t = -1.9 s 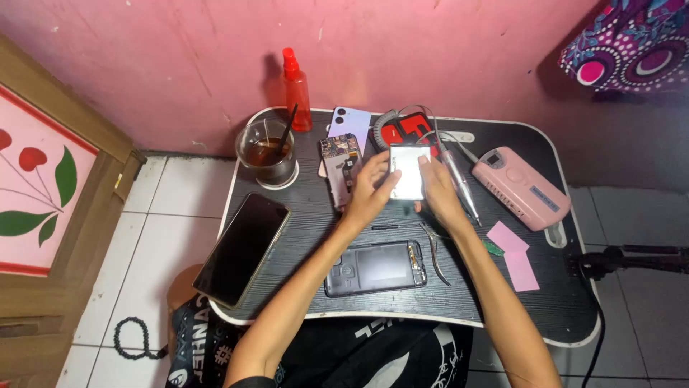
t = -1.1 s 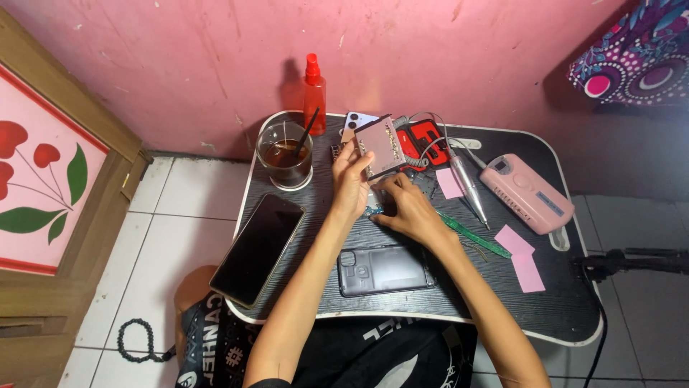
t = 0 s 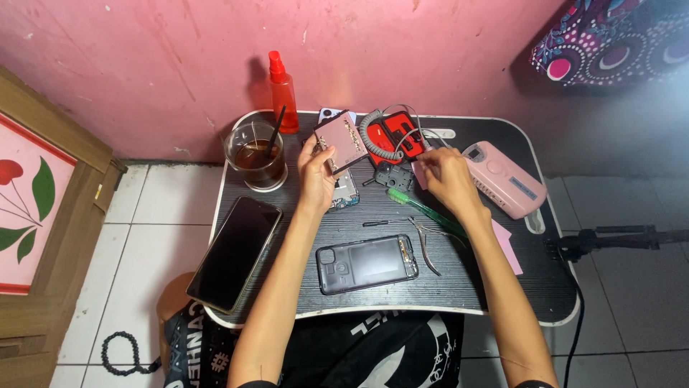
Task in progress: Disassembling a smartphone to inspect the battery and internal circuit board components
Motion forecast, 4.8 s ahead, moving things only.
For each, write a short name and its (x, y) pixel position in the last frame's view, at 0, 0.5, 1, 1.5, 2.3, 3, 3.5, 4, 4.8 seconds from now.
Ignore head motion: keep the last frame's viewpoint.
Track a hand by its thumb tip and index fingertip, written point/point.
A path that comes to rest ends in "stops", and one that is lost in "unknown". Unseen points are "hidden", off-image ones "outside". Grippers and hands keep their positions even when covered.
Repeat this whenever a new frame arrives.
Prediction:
black plastic motherboard cover: (393, 177) (391, 175) (405, 180) (410, 185) stops
right hand: (423, 170)/(419, 163) (391, 184)/(388, 166) (407, 192)/(408, 169) (414, 142)/(409, 137) (420, 128)/(409, 125) (407, 129)/(408, 126) (402, 129)/(408, 122) (402, 132)/(404, 122) (401, 130)/(401, 122)

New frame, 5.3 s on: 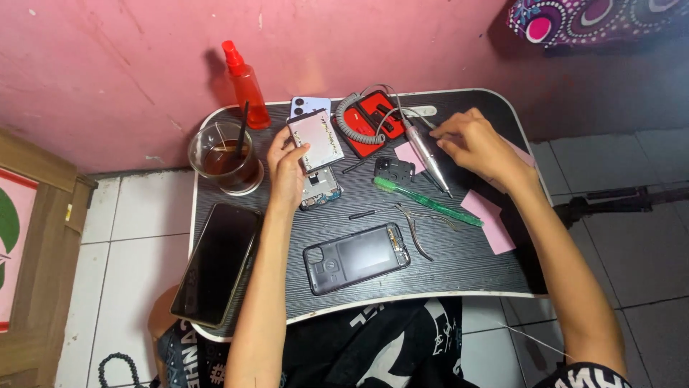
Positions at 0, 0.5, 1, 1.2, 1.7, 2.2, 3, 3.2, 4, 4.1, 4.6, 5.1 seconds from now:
phone battery with silver and black sides: (315, 139) (315, 140) (314, 140) (314, 140) (308, 137) (313, 139) (315, 140) (315, 141) (319, 144) (318, 144) (321, 146) (335, 152)
small black screwdriver: (361, 214) (361, 214) (361, 214) (361, 214) (361, 214) (361, 216) (379, 144) (392, 125) (367, 116) (367, 116) (366, 118) (371, 137)
left hand: (308, 143)/(295, 123) (305, 144)/(293, 123) (304, 143)/(292, 122) (304, 144)/(291, 123) (297, 141)/(290, 117) (301, 144)/(294, 120) (305, 144)/(297, 121) (306, 145)/(297, 122) (309, 147)/(301, 124) (309, 147)/(301, 124) (314, 148)/(304, 124) (329, 153)/(322, 126)
right hand: (440, 145)/(434, 137) (464, 208)/(454, 202) (441, 220)/(434, 216) (420, 217)/(414, 213) (368, 184)/(364, 183) (370, 219)/(369, 205) (371, 147)/(369, 145) (386, 121)/(386, 107) (366, 123)/(365, 116) (370, 123)/(367, 115) (372, 123)/(371, 118) (373, 141)/(373, 132)

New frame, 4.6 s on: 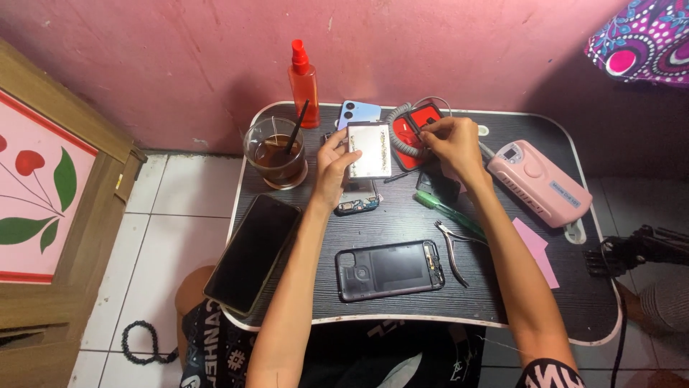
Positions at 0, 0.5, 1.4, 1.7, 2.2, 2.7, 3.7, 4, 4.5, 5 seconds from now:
phone battery with silver and black sides: (369, 150) (383, 158) (379, 157) (374, 155) (378, 155) (376, 159) (374, 161) (364, 160) (351, 156) (354, 154)
small black screwdriver: (415, 127) (419, 147) (422, 168) (416, 128) (411, 124) (420, 156) (415, 174) (423, 163) (431, 160) (412, 125)
left hand: (362, 151)/(355, 126) (377, 158)/(374, 130) (375, 155)/(370, 129) (371, 154)/(365, 128) (375, 158)/(371, 127) (369, 158)/(364, 132) (370, 161)/(367, 135) (361, 160)/(358, 133) (342, 158)/(328, 141) (349, 157)/(342, 137)
right hand: (423, 133)/(422, 128) (423, 151)/(425, 143) (422, 174)/(422, 166) (429, 139)/(429, 133) (422, 138)/(418, 131) (423, 165)/(425, 156) (422, 187)/(422, 177) (428, 176)/(431, 165) (434, 168)/(438, 156) (419, 135)/(417, 127)

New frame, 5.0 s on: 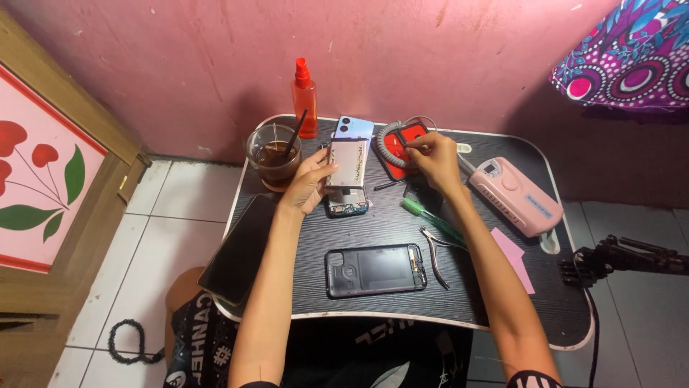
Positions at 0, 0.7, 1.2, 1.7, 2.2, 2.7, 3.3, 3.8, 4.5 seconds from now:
phone battery with silver and black sides: (347, 163) (366, 162) (375, 170) (372, 167) (366, 161) (362, 161) (338, 160) (379, 185) (395, 160)
opened phone body with exposed circuit board: (347, 189) (347, 189) (347, 189) (347, 189) (347, 189) (347, 189) (347, 189) (347, 189) (344, 170)
small black screwdriver: (402, 140) (386, 158) (387, 159) (381, 176) (404, 176) (410, 179) (394, 216) (397, 217) (402, 219)
left hand: (342, 164)/(337, 147) (364, 188)/(360, 146) (370, 198)/(369, 148) (367, 194)/(365, 146) (364, 188)/(357, 140) (360, 188)/(354, 138) (335, 146)/(359, 142) (378, 178)/(379, 155) (368, 187)/(310, 145)
right hand: (407, 150)/(405, 142) (393, 164)/(393, 157) (392, 164)/(391, 158) (386, 184)/(385, 178) (409, 182)/(411, 175) (416, 185)/(417, 179) (396, 222)/(392, 213) (380, 187)/(387, 179) (407, 156)/(410, 152)

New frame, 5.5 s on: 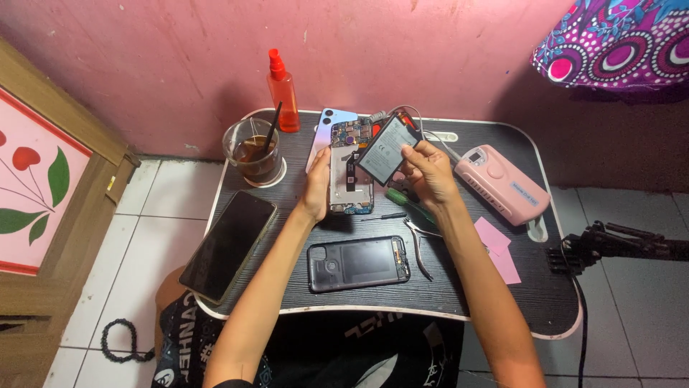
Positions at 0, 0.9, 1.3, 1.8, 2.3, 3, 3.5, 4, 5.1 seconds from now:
phone battery with silver and black sides: (388, 151) (360, 180) (358, 181) (358, 184) (358, 183) (359, 190) (361, 193) (369, 195) (374, 196)
opened phone body with exposed circuit board: (351, 168) (356, 172) (357, 173) (356, 173) (356, 172) (356, 176) (358, 177) stops
left hand: (323, 152)/(332, 146) (342, 154)/(349, 134) (338, 154)/(351, 146) (337, 153)/(352, 149) (341, 155)/(351, 146) (348, 161)/(352, 161) (350, 166)/(355, 166) (358, 167)/(362, 166) (366, 167)/(369, 163)
right hand: (402, 147)/(406, 145) (366, 176)/(373, 150) (368, 177)/(374, 152) (368, 178)/(373, 152) (368, 177)/(374, 150) (371, 177)/(395, 155) (371, 176)/(393, 157) (371, 165)/(395, 127) (372, 166)/(390, 133)

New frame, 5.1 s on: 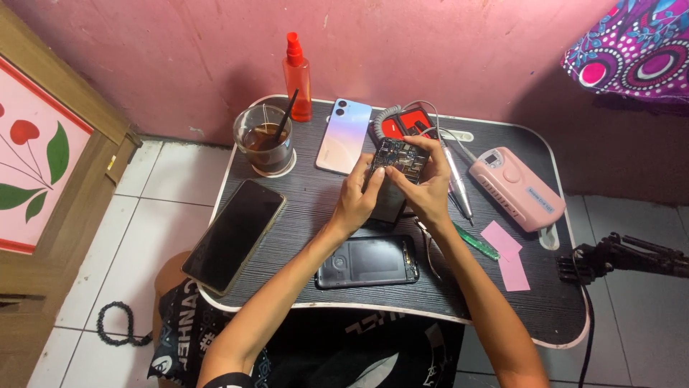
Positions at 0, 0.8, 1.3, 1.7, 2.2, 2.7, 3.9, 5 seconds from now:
left hand: (384, 167)/(387, 162) (382, 169)/(384, 165) (381, 169)/(385, 165) (382, 168)/(388, 160) (380, 168)/(387, 157) (380, 168)/(386, 155) (365, 162)/(373, 159) (383, 166)/(391, 160)
right hand: (390, 165)/(412, 132) (387, 166)/(409, 133) (385, 168)/(407, 134) (386, 167)/(410, 135) (384, 165)/(406, 135) (387, 164)/(409, 135) (368, 183)/(380, 159) (383, 164)/(398, 157)

